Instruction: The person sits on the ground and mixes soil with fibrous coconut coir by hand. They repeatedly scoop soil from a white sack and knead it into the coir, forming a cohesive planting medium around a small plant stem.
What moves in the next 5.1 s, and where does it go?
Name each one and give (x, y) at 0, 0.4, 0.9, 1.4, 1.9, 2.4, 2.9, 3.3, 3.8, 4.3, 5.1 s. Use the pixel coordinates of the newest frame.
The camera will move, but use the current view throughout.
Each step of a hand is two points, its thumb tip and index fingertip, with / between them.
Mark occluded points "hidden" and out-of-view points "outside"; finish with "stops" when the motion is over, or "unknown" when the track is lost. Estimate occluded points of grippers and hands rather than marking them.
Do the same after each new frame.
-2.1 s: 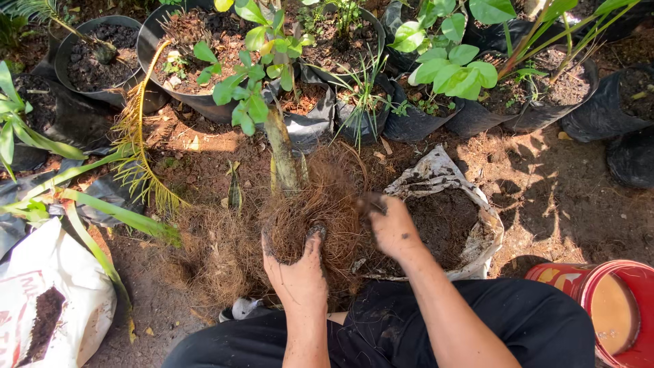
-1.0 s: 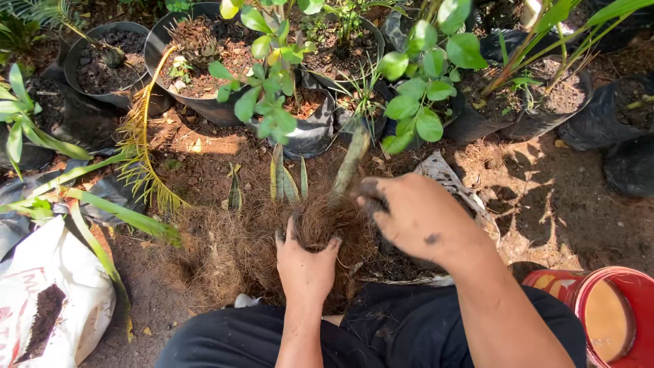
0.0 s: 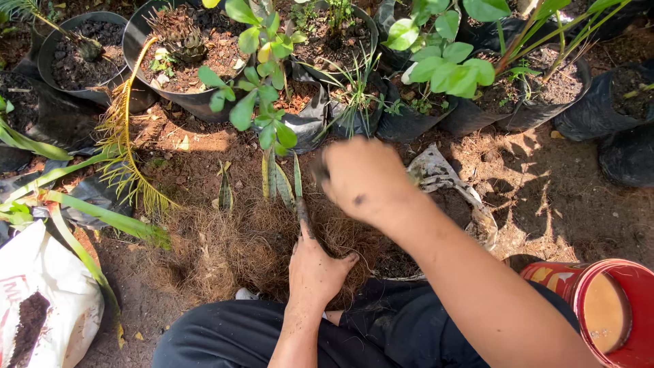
coconut coir ball with snake plant cutting: (339, 233) (344, 243) (341, 227) (356, 233) (347, 236) (316, 225) (333, 244) (351, 264) (342, 239) (343, 239) (354, 253)
left hand: (356, 257)/(296, 201) (353, 258)/(310, 204) (351, 253)/(301, 202) (364, 264)/(311, 195) (358, 254)/(326, 209) (279, 221)/(288, 215) (283, 233)/(310, 227) (318, 247)/(316, 233) (349, 260)/(317, 219) (349, 263)/(320, 220) (361, 281)/(339, 232)
right hand: (333, 175)/(339, 173) (344, 223)/(349, 216) (349, 170)/(342, 149) (369, 101)/(371, 86) (352, 222)/(354, 216) (406, 258)/(399, 239) (368, 207)/(362, 210) (355, 196)/(349, 192) (451, 162)/(446, 159) (372, 220)/(368, 207) (342, 161)/(332, 143)

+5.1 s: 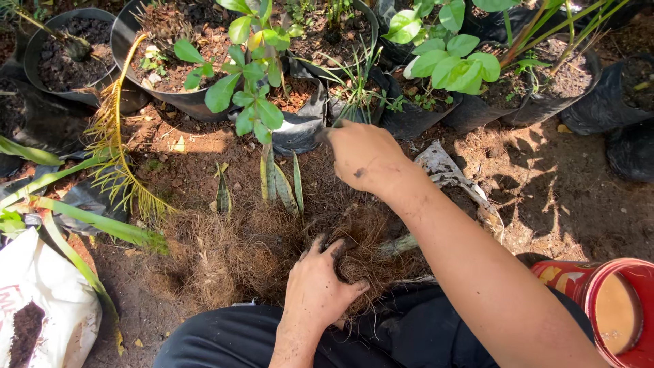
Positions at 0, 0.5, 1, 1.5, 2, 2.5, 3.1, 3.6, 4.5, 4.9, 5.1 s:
coconut coir ball with snake plant cutting: (358, 258) (361, 266) (354, 246) (315, 238) (308, 231) (331, 233) (336, 240) (320, 239) (323, 237) (325, 237) (329, 235)
left hand: (365, 287)/(342, 236) (368, 294)/(349, 242) (357, 263)/(320, 221) (294, 230)/(278, 222) (278, 235)/(267, 229) (351, 254)/(308, 211) (356, 260)/(310, 212) (333, 242)/(302, 221) (347, 251)/(299, 219) (348, 252)/(289, 222) (351, 256)/(302, 221)
right hand: (344, 162)/(333, 142) (307, 204)/(306, 216) (334, 176)/(312, 149) (403, 266)/(409, 249) (390, 236)/(394, 222) (357, 243)/(350, 213) (346, 228)/(348, 219) (355, 234)/(352, 216) (340, 235)/(338, 223) (333, 236)/(347, 233) (346, 217)/(346, 208)

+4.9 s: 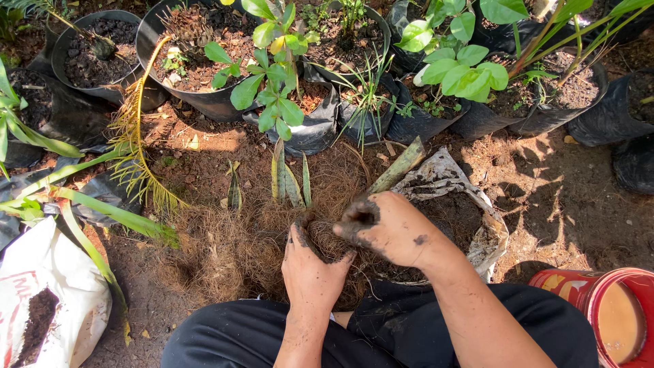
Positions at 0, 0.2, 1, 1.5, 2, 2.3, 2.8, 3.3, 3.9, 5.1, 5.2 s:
coconut coir ball with snake plant cutting: (331, 235) (336, 233) (326, 234) (325, 234) (343, 249) (361, 258) (376, 270) (325, 232) (322, 238) (334, 231) (345, 238)
left hand: (353, 251)/(297, 220) (356, 254)/(309, 218) (315, 231)/(302, 222) (283, 232)/(292, 228) (298, 241)/(315, 235) (319, 252)/(319, 239) (343, 273)/(327, 238) (340, 243)/(303, 218) (300, 234)/(286, 224) (344, 248)/(307, 222) (359, 257)/(308, 221)
right hand: (340, 233)/(353, 231) (353, 215)/(353, 207) (389, 268)/(389, 262) (405, 262)/(393, 253) (384, 232)/(374, 229) (372, 225)/(365, 224) (380, 222)/(372, 215) (397, 238)/(399, 230) (382, 262)/(377, 245) (458, 217)/(445, 208) (460, 180)/(441, 167)

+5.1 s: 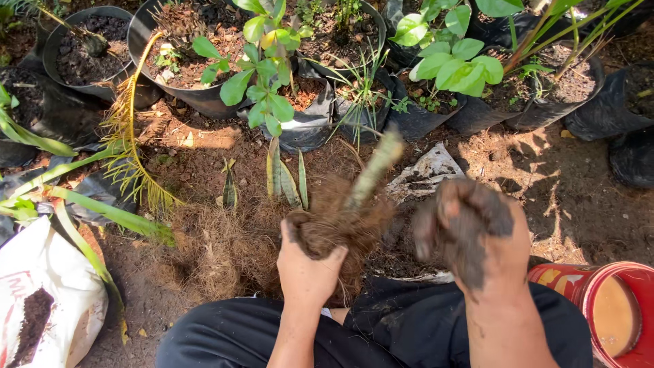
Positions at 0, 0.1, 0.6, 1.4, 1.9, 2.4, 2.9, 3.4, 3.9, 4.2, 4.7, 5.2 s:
coconut coir ball with snake plant cutting: (329, 230) (340, 236) (350, 240) (352, 263) (307, 233) (312, 234) (320, 236) (322, 240) (320, 240) (321, 234) (329, 234) (331, 234)
left hand: (339, 247)/(302, 221) (355, 256)/(303, 220) (362, 267)/(320, 219) (318, 258)/(300, 229) (273, 234)/(266, 233) (272, 242)/(277, 232) (300, 243)/(273, 239) (314, 244)/(283, 231) (310, 245)/(282, 231) (302, 238)/(287, 228) (331, 239)/(305, 223) (329, 240)/(305, 222)
right hand: (449, 214)/(437, 205) (450, 177)/(432, 165) (353, 125)/(340, 93) (356, 194)/(339, 201) (377, 248)/(367, 243) (381, 257)/(376, 242) (367, 246)/(362, 235) (361, 246)/(365, 234) (358, 248)/(355, 230) (369, 264)/(361, 233) (363, 248)/(369, 248) (362, 241)/(367, 240)

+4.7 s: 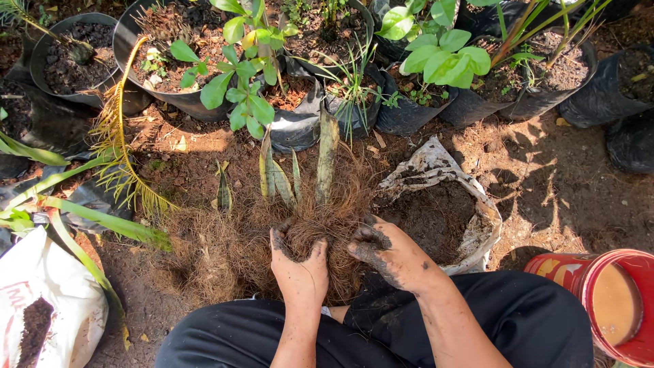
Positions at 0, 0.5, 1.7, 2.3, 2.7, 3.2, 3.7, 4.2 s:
coconut coir ball with snake plant cutting: (319, 233) (321, 233) (316, 231) (310, 233) (310, 237) (301, 239) (285, 236) (284, 235)
left hand: (321, 239)/(295, 223) (320, 239)/(295, 222) (270, 235)/(291, 224) (260, 238)/(289, 222) (255, 238)/(286, 222) (248, 240)/(277, 223) (236, 240)/(264, 221) (234, 240)/(261, 217)
right hand: (354, 246)/(360, 246) (353, 239)/(358, 238) (373, 245)/(373, 222) (360, 245)/(365, 202) (356, 246)/(348, 237) (351, 242)/(351, 212) (359, 241)/(362, 243) (396, 236)/(387, 228)

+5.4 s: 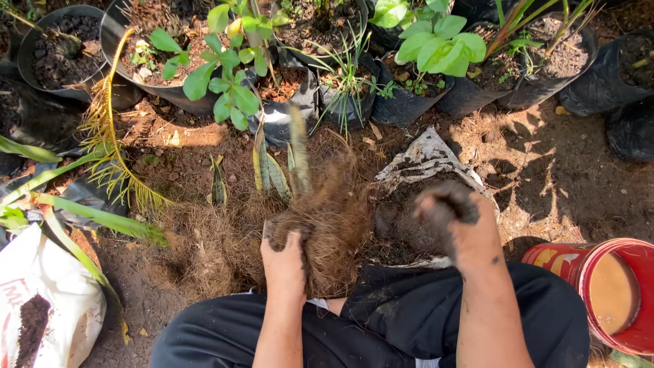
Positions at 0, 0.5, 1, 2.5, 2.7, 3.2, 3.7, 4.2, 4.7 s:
coconut coir ball with snake plant cutting: (319, 233) (311, 249) (287, 235) (312, 237) (310, 235) (312, 235) (318, 230) (313, 231) (314, 237)
left hand: (295, 232)/(277, 223) (260, 238)/(289, 226) (264, 237)/(240, 231) (323, 245)/(293, 225) (322, 243)/(291, 224) (329, 247)/(277, 223) (331, 247)/(294, 221) (318, 243)/(289, 220) (293, 241)/(273, 232)
right hand: (427, 216)/(417, 205) (345, 244)/(340, 224) (372, 237)/(369, 236) (345, 243)/(350, 237) (345, 250)/(342, 231) (345, 246)/(346, 241) (346, 255)/(346, 251) (343, 253)/(343, 237) (393, 221)/(392, 185)

